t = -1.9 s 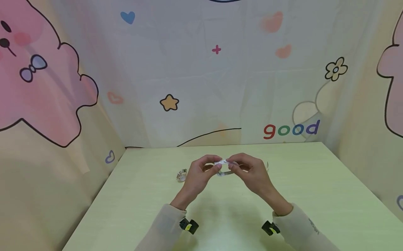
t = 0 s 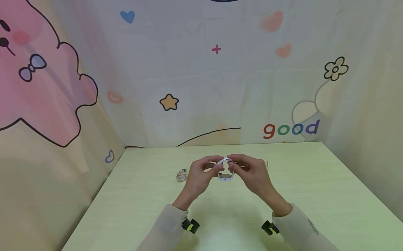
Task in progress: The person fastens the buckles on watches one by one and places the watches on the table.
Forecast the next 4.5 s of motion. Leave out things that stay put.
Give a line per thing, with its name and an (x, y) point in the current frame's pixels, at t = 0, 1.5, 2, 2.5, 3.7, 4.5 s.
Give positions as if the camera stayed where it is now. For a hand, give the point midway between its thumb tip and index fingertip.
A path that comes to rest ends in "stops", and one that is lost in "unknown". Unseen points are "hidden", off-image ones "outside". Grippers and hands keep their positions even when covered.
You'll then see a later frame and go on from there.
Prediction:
white watch with square face: (225, 171) (221, 164) (217, 163) (214, 166) (214, 175) (213, 175)
left hand: (224, 161) (218, 155) (213, 155) (211, 157) (210, 167) (210, 160)
right hand: (229, 159) (226, 154) (222, 153) (220, 157) (220, 166) (224, 162)

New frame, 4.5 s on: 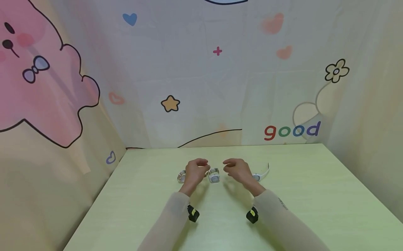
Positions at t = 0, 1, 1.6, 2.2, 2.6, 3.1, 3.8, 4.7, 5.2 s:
left hand: (211, 161) (230, 157) (238, 162) (242, 166) (243, 167) (243, 167) (247, 169) (247, 171) (247, 164)
right hand: (224, 163) (248, 155) (254, 158) (260, 163) (262, 166) (261, 170) (259, 171) (256, 169) (257, 160)

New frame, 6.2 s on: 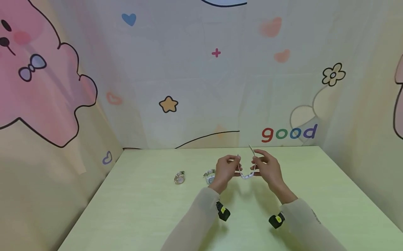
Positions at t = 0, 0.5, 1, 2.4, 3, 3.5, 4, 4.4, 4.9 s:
white watch with square face: (247, 174) (244, 173) (237, 172) (232, 173) (228, 174) stops
left hand: (240, 155) (237, 153) (230, 151) (227, 152) (226, 151) (227, 152) (227, 153) (225, 152) (228, 154)
right hand: (252, 151) (248, 150) (243, 150) (235, 156) (232, 160) stops

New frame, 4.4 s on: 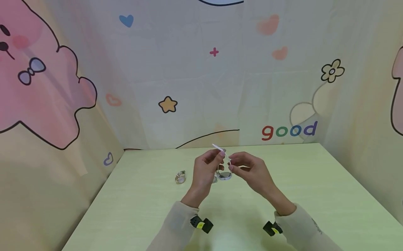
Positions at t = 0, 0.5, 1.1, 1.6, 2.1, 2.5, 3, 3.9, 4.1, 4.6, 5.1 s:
left hand: (225, 151) (228, 153) (228, 154) (229, 156) (232, 158) (233, 161) (230, 160) stops

